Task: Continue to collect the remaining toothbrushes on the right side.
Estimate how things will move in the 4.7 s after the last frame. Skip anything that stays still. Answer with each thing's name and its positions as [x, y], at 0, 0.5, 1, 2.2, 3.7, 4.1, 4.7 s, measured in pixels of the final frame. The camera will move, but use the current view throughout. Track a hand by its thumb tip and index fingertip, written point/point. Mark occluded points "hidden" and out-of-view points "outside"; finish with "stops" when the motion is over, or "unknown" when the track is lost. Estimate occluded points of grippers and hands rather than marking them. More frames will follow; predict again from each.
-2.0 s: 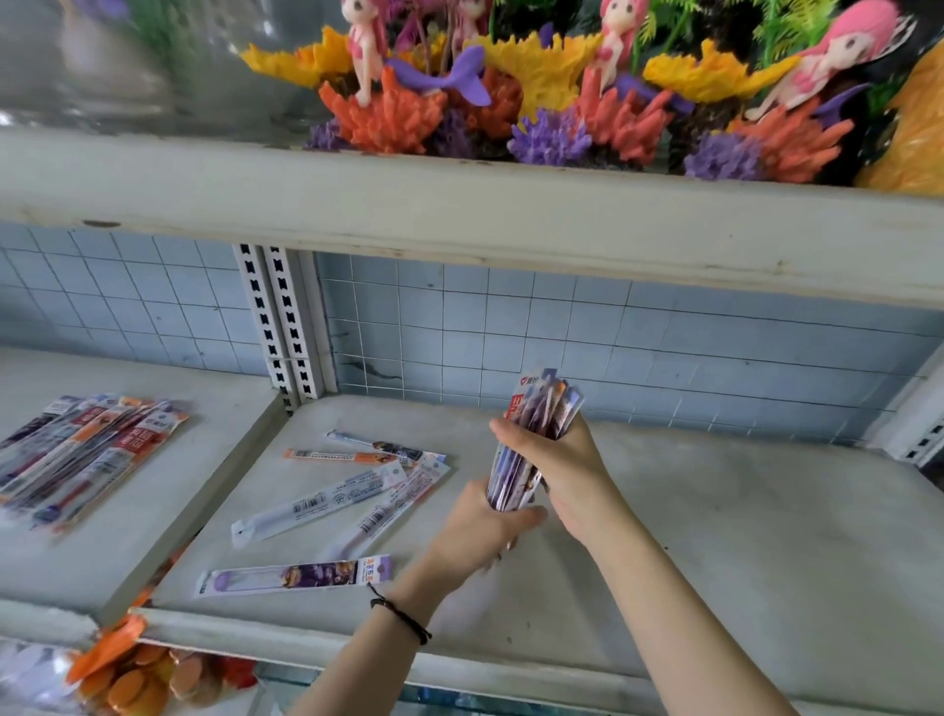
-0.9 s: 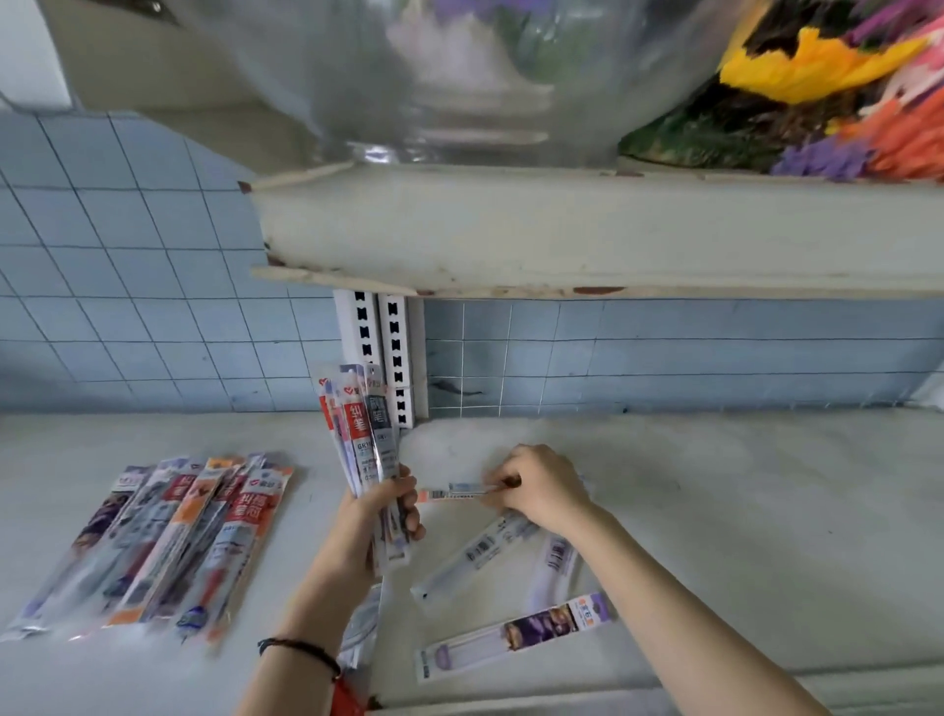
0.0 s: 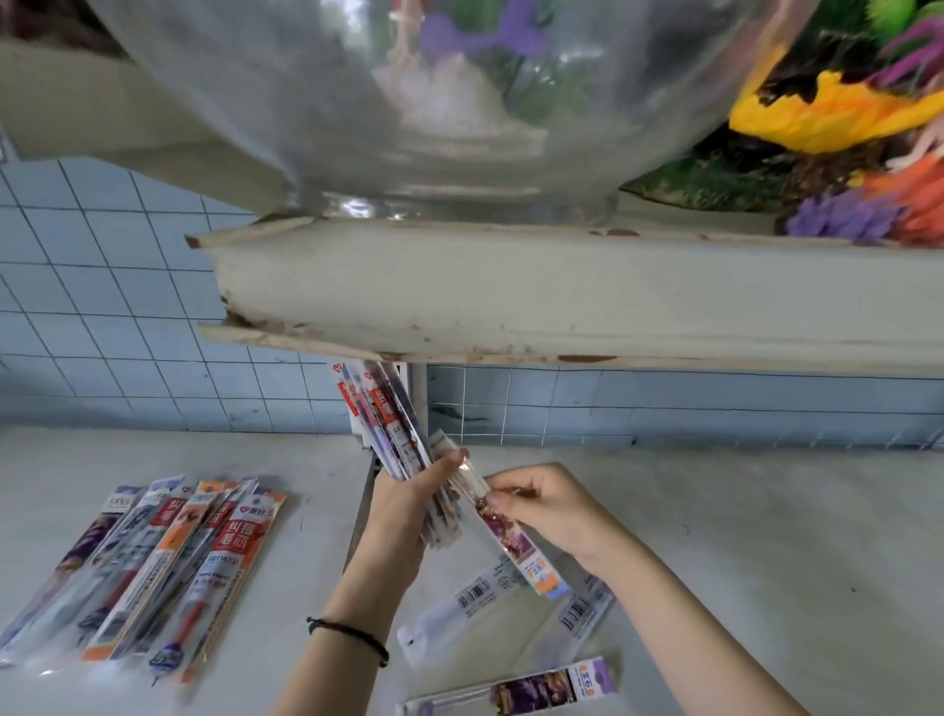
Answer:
bundle of packaged toothbrushes: [398, 447] [344, 458] [450, 508] [441, 499] [440, 505] [471, 514] [460, 507]
orange-ended toothbrush packet: [500, 517] [486, 469] [523, 508] [458, 511] [458, 512] [489, 521] hidden
clear white toothbrush packet: [469, 601] [469, 601] [469, 601] [538, 561] [566, 550] [529, 518] [486, 499]
clear pinkish toothbrush packet: [571, 623] [571, 623] [571, 623] [571, 623] [575, 562] [519, 528] hidden
left hand: [465, 457]/[451, 441] [416, 460]/[406, 459] [493, 526]/[502, 527] [488, 534]/[478, 508] [489, 542]/[487, 507] [519, 542]/[520, 508] [524, 549]/[496, 531]
right hand: [486, 501]/[471, 492] [519, 477]/[516, 473] [531, 446]/[528, 445] [562, 524]/[559, 498] [556, 544]/[541, 507] [521, 506]/[515, 478] [525, 522]/[524, 509]

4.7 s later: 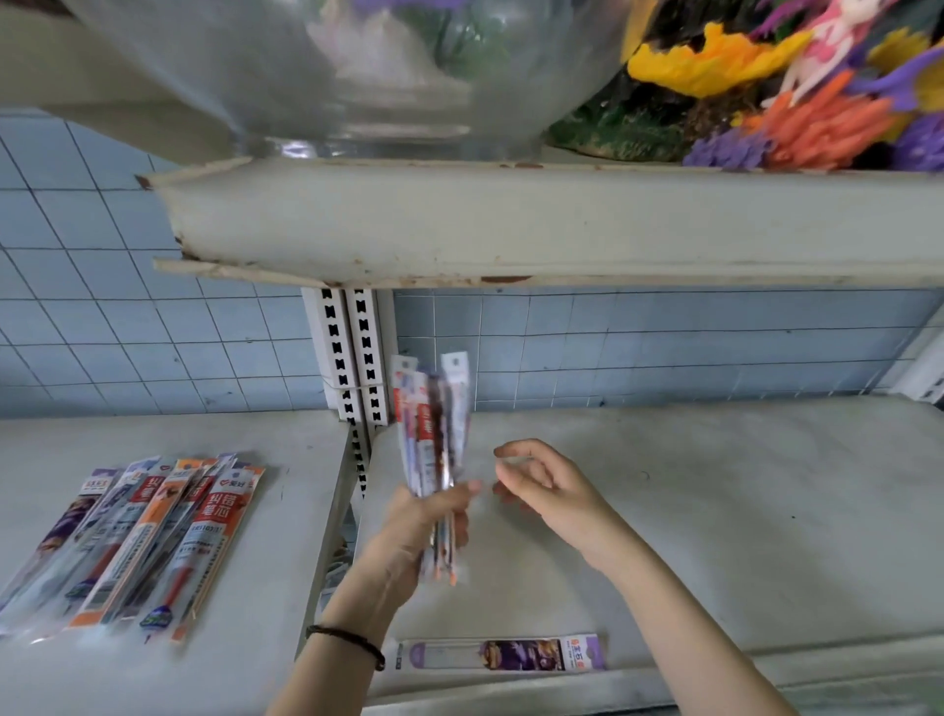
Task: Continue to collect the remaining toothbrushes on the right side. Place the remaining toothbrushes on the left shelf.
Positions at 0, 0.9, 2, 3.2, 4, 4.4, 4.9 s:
bundle of packaged toothbrushes: [432, 462] [387, 478] [423, 456] [548, 437] [289, 495] [72, 463] [107, 505]
purple cartoon toothbrush packet: [499, 652] [533, 551] [611, 455] hidden hidden hidden hidden
left hand: [492, 495]/[467, 483] [443, 500]/[426, 486] [474, 468]/[457, 462] [565, 512]/[557, 470] [292, 551]/[280, 471] [65, 527]/[74, 443] [112, 537]/[100, 459]
right hand: [493, 472]/[492, 461] [527, 552]/[520, 527] [592, 438]/[601, 419] [522, 429]/[543, 352] [293, 420]/[302, 419] [168, 423]/[223, 407] [180, 488]/[211, 461]

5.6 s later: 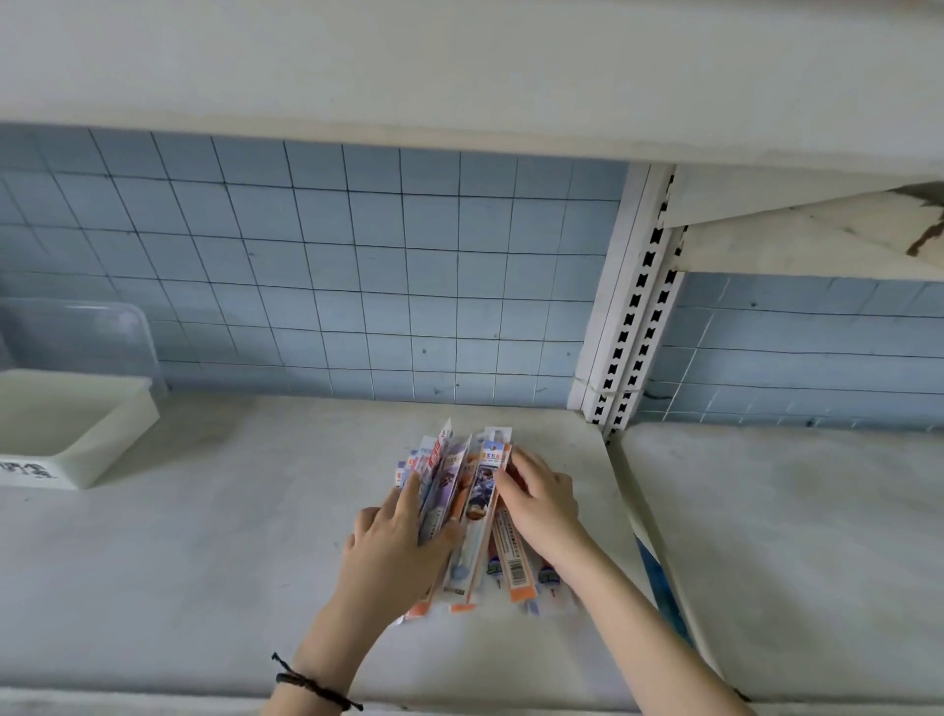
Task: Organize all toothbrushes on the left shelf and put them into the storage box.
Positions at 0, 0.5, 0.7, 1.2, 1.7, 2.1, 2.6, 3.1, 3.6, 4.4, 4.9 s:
bundle of packaged toothbrushes: [450, 514] [468, 514] [483, 508] [507, 507] [518, 512] [521, 508] [506, 482] [477, 485] [422, 462] [396, 462] [400, 461]
small bunch of blue and orange toothbrush packets: hidden hidden hidden hidden hidden hidden hidden hidden [508, 556] [508, 556] [499, 519]
left hand: [450, 511]/[415, 460] [469, 499]/[420, 460] [482, 500]/[445, 467] [516, 511]/[475, 451] [547, 536]/[481, 448] [549, 545]/[484, 450] [534, 537]/[498, 451] [508, 548]/[479, 461] [466, 515]/[413, 439] [460, 500]/[424, 450] [454, 503]/[418, 453]
right hand: [497, 465]/[498, 441] [477, 466]/[501, 450] [461, 455]/[487, 452] [480, 461]/[498, 455] [489, 471]/[489, 456] [492, 474]/[502, 441] [476, 463]/[496, 413] [452, 450]/[466, 409] [404, 477]/[405, 425] [471, 428]/[462, 433] [473, 528]/[488, 506]

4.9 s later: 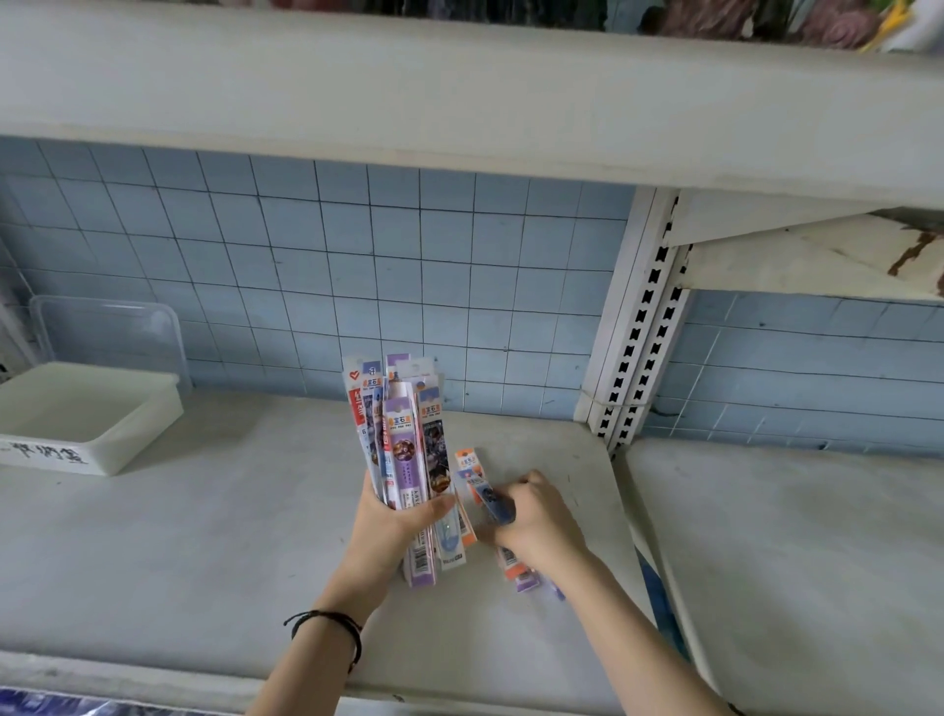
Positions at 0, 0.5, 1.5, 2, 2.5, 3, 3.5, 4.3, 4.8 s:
bundle of packaged toothbrushes: [407, 461] [413, 463] [423, 458] [475, 456] [467, 439] [495, 439] [502, 441] [117, 463] outside
small bunch of blue and orange toothbrush packets: [499, 520] [502, 510] [522, 453] [515, 443] hidden hidden hidden hidden hidden
left hand: [456, 503]/[425, 454] [460, 502]/[428, 455] [473, 494]/[438, 447] [513, 518]/[473, 439] [498, 485]/[472, 430] [521, 494]/[491, 429] [508, 500]/[464, 414] [48, 554]/[93, 434] outside
right hand: [475, 531]/[491, 511] [510, 514]/[511, 506] [516, 432]/[508, 430] [480, 444]/[497, 408] [498, 432]/[465, 418] [457, 458]/[487, 402] [465, 430]/[487, 397] [105, 426]/[131, 410] [33, 368]/[44, 375]

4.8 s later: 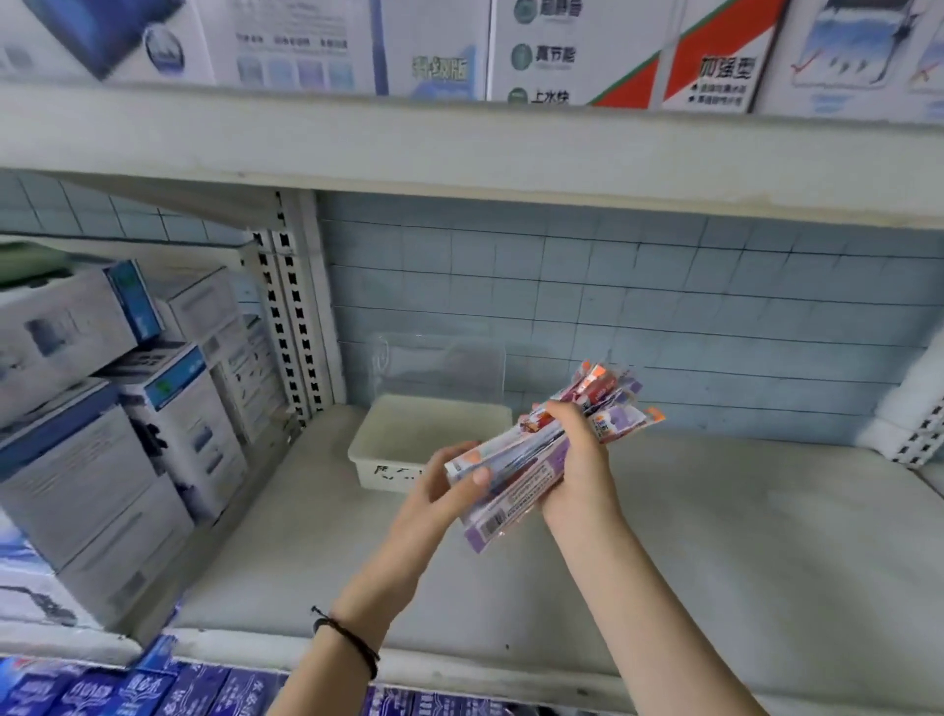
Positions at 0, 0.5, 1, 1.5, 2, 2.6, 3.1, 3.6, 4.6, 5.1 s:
bundle of packaged toothbrushes: [538, 455] [442, 381] [429, 394] [420, 392] [422, 404] [427, 421] [429, 422] [440, 427] [434, 432] [433, 437]
purple cartoon toothbrush packet: hidden hidden hidden hidden [405, 451] [423, 484] [428, 483] [440, 483] [440, 489] [425, 493]
left hand: [501, 477]/[492, 448] [392, 370]/[383, 361] [391, 377]/[380, 374] [379, 372]/[376, 364] [389, 379]/[380, 369] [387, 388]/[391, 381] [396, 397]/[398, 372] [412, 397]/[418, 389] [408, 395]/[415, 383] [393, 382]/[401, 382]
right hand: [534, 405]/[541, 412] [449, 356]/[448, 365] [447, 360]/[452, 364] [485, 368]/[521, 380] [479, 374]/[504, 375] [505, 393]/[513, 400] [515, 400]/[503, 405] [502, 400]/[497, 414] [466, 410]/[479, 444] [506, 389]/[486, 388]

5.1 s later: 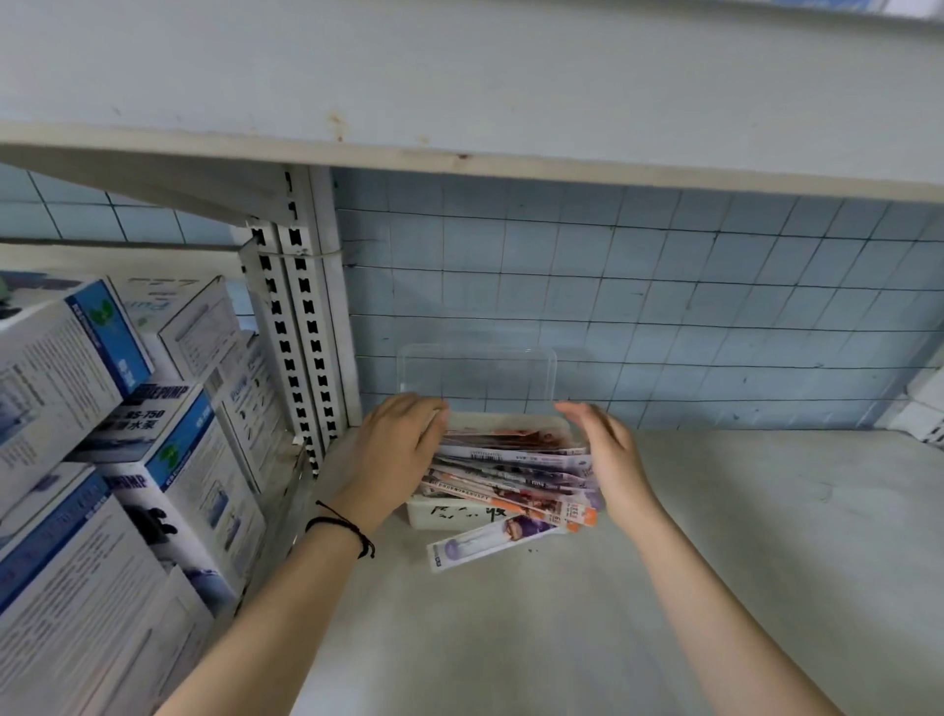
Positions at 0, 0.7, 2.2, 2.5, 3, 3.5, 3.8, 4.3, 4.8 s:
purple cartoon toothbrush packet: [499, 539] [518, 574] [526, 574] [531, 495] [508, 454] [489, 463] hidden hidden hidden
left hand: [451, 409]/[448, 405] [505, 468]/[514, 430] [488, 573]/[482, 568] [486, 514]/[486, 497] [444, 451]/[456, 437] [463, 465]/[428, 413] [439, 444]/[437, 417] [456, 460]/[437, 417] [446, 462]/[442, 431]
right hand: [575, 406]/[550, 406] [563, 427]/[541, 420] [562, 516]/[549, 476] [578, 498]/[559, 477] [555, 457]/[543, 445] [523, 469]/[509, 445] [513, 470]/[502, 442] [524, 467]/[493, 445] [534, 465]/[511, 448]

